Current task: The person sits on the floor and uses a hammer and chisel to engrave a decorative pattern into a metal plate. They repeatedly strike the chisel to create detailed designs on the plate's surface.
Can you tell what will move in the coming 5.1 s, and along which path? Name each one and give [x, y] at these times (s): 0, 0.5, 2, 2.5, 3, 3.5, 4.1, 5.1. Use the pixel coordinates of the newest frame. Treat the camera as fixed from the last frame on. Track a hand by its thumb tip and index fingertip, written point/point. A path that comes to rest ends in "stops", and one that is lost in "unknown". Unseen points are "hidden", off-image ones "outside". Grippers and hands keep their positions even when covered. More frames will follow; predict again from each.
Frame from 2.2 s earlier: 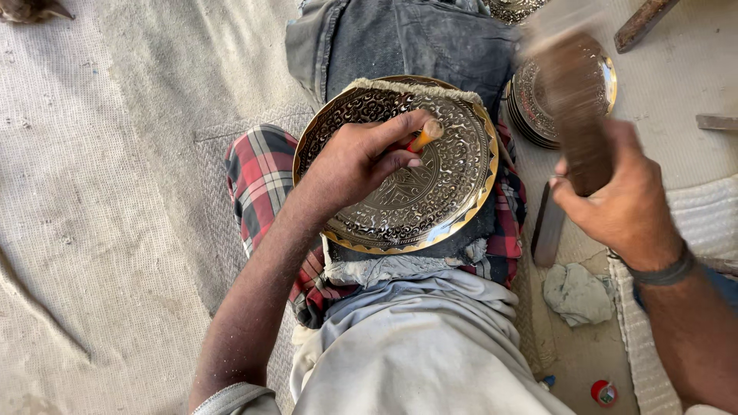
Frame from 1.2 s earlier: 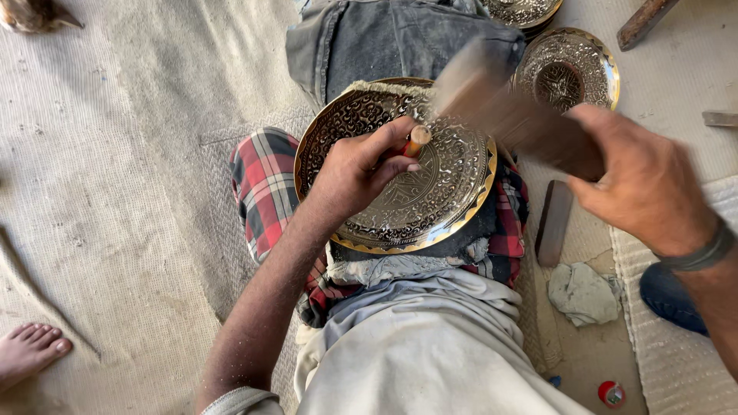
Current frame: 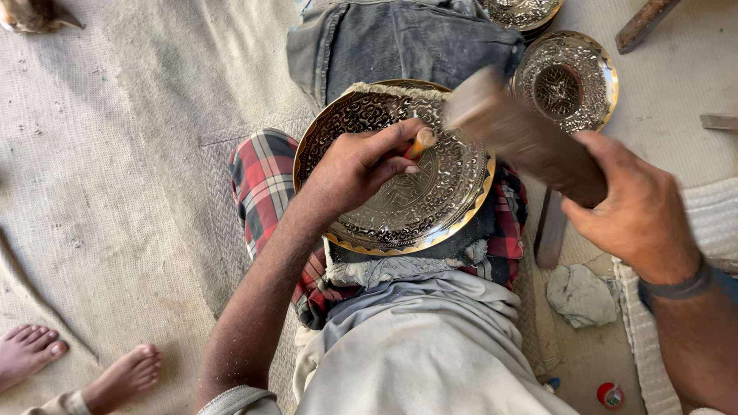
wooden block mallet: [533, 142] [526, 152] [538, 106] [533, 77] [532, 62] [519, 83] [571, 55] [606, 38]
orange-handled chisel: [415, 151] [416, 149] [377, 150] [377, 144] [376, 144] [383, 140] [387, 142] [397, 143]
left hand: [416, 171]/[426, 122] [417, 170]/[428, 125] [391, 151]/[370, 123] [394, 151]/[373, 120] [393, 152]/[373, 119] [399, 152]/[379, 115] [401, 158]/[386, 119] [402, 159]/[390, 117]
right hand: [563, 199]/[580, 132] [554, 197]/[574, 139] [585, 117]/[549, 59] [564, 133]/[556, 61] [566, 135]/[560, 53] [576, 130]/[566, 67] [575, 147]/[580, 55] [578, 146]/[587, 68]

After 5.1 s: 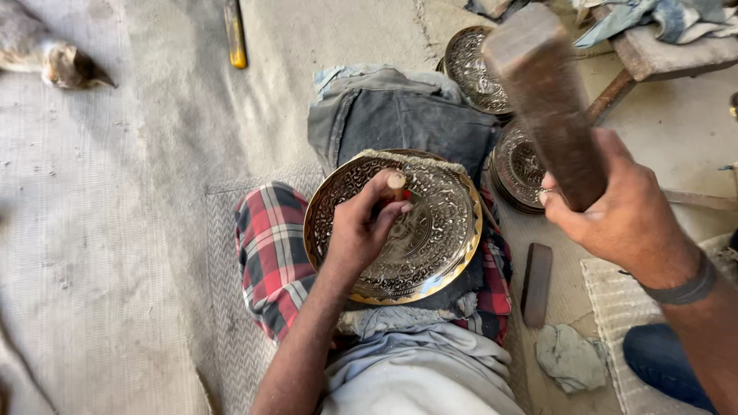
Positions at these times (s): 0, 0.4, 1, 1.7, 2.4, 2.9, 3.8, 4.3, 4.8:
wooden block mallet: [556, 121] [520, 163] [512, 167] [582, 131] [507, 199] [513, 184] [488, 150] [486, 170] [489, 169]
orange-handled chisel: [397, 194] [396, 192] [396, 195] [403, 194] [398, 196] [395, 179] [401, 179] [401, 187] [401, 186]
left hand: [401, 208]/[392, 172] [403, 204]/[393, 167] [400, 207]/[396, 172] [404, 207]/[400, 171] [402, 209]/[401, 174] [406, 191]/[394, 156] [409, 193]/[398, 166] [413, 195]/[401, 172] [410, 197]/[402, 173]
right hand: [545, 199]/[544, 140] [540, 218]/[538, 157] [548, 207]/[551, 162] [540, 215]/[546, 173] [549, 241]/[541, 179] [536, 231]/[546, 172] [531, 205]/[530, 135] [514, 198]/[494, 132] [524, 187]/[503, 136]

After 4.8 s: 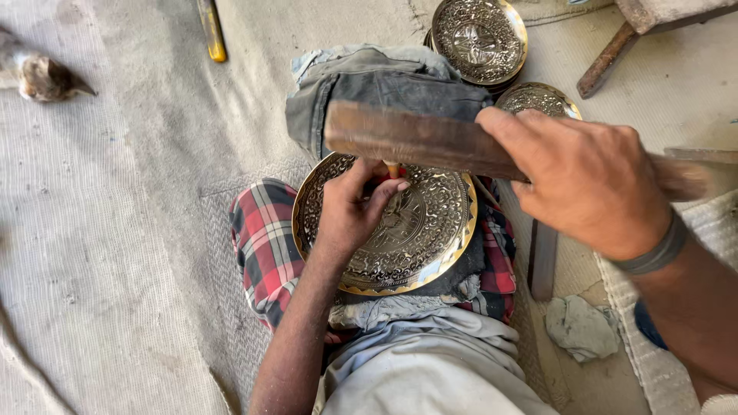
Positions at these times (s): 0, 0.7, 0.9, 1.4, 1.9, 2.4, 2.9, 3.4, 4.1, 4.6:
wooden block mallet: [484, 150] [523, 81] [494, 154] [599, 91] [562, 95] [576, 101] [520, 131] [502, 169] [509, 155] [538, 125]
left hand: [403, 184]/[393, 159] [401, 184]/[391, 147] [404, 183]/[396, 158] [402, 188]/[394, 147] [400, 185]/[394, 143] [402, 186]/[394, 144] [399, 188]/[392, 146] stops
right hand: [524, 167]/[497, 113] [522, 156]/[522, 101] [524, 164]/[502, 118] [525, 173]/[530, 115] [539, 171]/[547, 112] [541, 182]/[553, 117] [544, 189]/[553, 126] [538, 193]/[531, 135] [551, 184]/[549, 138] [555, 190]/[560, 126]

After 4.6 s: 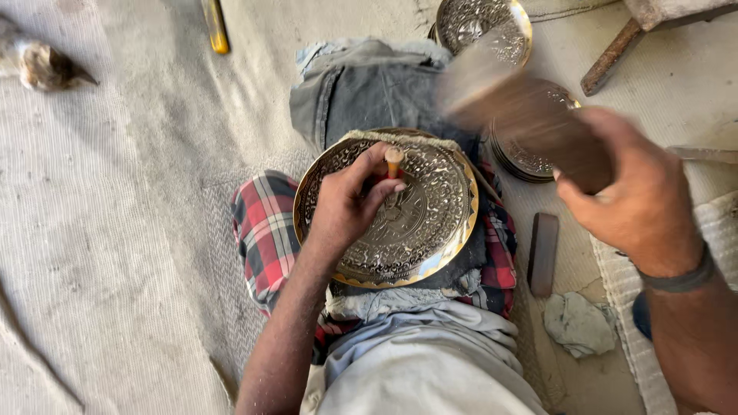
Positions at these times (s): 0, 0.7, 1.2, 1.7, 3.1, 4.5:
wooden block mallet: [542, 123] [498, 148] [505, 151] [534, 113] [534, 121] [508, 160]
right hand: [558, 189]/[564, 125] [543, 176]/[554, 118] [548, 189]/[551, 127] [551, 169]/[560, 112] [545, 193]/[545, 128] [550, 193]/[547, 134]

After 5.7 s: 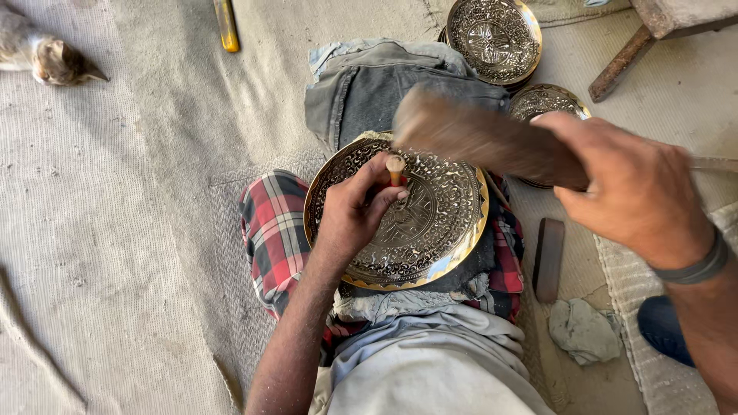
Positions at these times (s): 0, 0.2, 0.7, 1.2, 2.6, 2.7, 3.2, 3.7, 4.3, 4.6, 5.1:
wooden block mallet: [513, 146] [513, 154] [519, 171] [548, 112] [510, 168] [520, 154] [534, 166] [518, 147] [528, 175] [502, 139] [517, 166]
orange-handled chisel: [395, 178] [394, 176] [402, 204] [393, 183] [387, 184] [389, 180] [396, 184] [394, 180] [395, 184] [387, 180] [384, 186]
left hand: [403, 192]/[396, 150] [403, 190]/[396, 150] [410, 216]/[402, 180] [400, 198]/[391, 161] [395, 193]/[387, 160] [395, 195]/[387, 161] [400, 194]/[390, 157] [399, 195]/[394, 158] [398, 198]/[393, 160] [393, 195]/[386, 160] [391, 196]/[377, 162]
right hand: [558, 181]/[550, 126] [555, 188]/[540, 129] [554, 207]/[540, 149] [539, 192]/[547, 123] [548, 197]/[536, 140] [552, 196]/[550, 128] [550, 190]/[537, 127] [552, 201]/[541, 138] [551, 200]/[535, 145] [553, 172]/[536, 123] [547, 175]/[514, 126]

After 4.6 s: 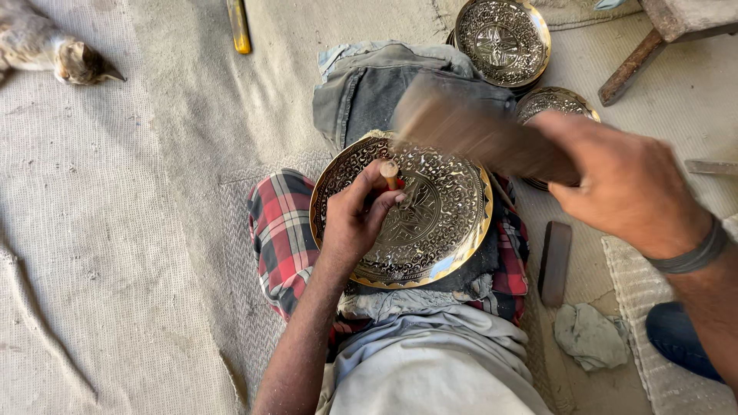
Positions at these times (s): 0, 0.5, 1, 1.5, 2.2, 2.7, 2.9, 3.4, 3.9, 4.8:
wooden block mallet: [507, 141] [522, 167] [525, 170] [493, 166] [559, 200] [527, 194] [573, 179] [582, 165] [531, 184] [593, 174]
orange-handled chisel: [392, 182] [389, 188] [390, 188] [386, 191] [345, 175] [426, 163] [429, 161] [442, 167] [447, 164] [440, 166]
left hand: [398, 197]/[391, 162] [396, 197]/[382, 164] [395, 197]/[380, 164] [396, 203]/[383, 174] [364, 195]/[343, 155] [430, 182]/[437, 135] [432, 182]/[440, 134] [439, 180]/[456, 142] [438, 178]/[460, 143] [435, 184]/[459, 147]
right hand: [558, 174]/[541, 125] [553, 177]/[519, 128] [545, 187]/[525, 132] [536, 191]/[536, 123] [504, 242]/[535, 220] [518, 237]/[545, 207] [547, 216]/[580, 181] [550, 199]/[576, 155] [537, 227]/[563, 192] [533, 220]/[556, 194]

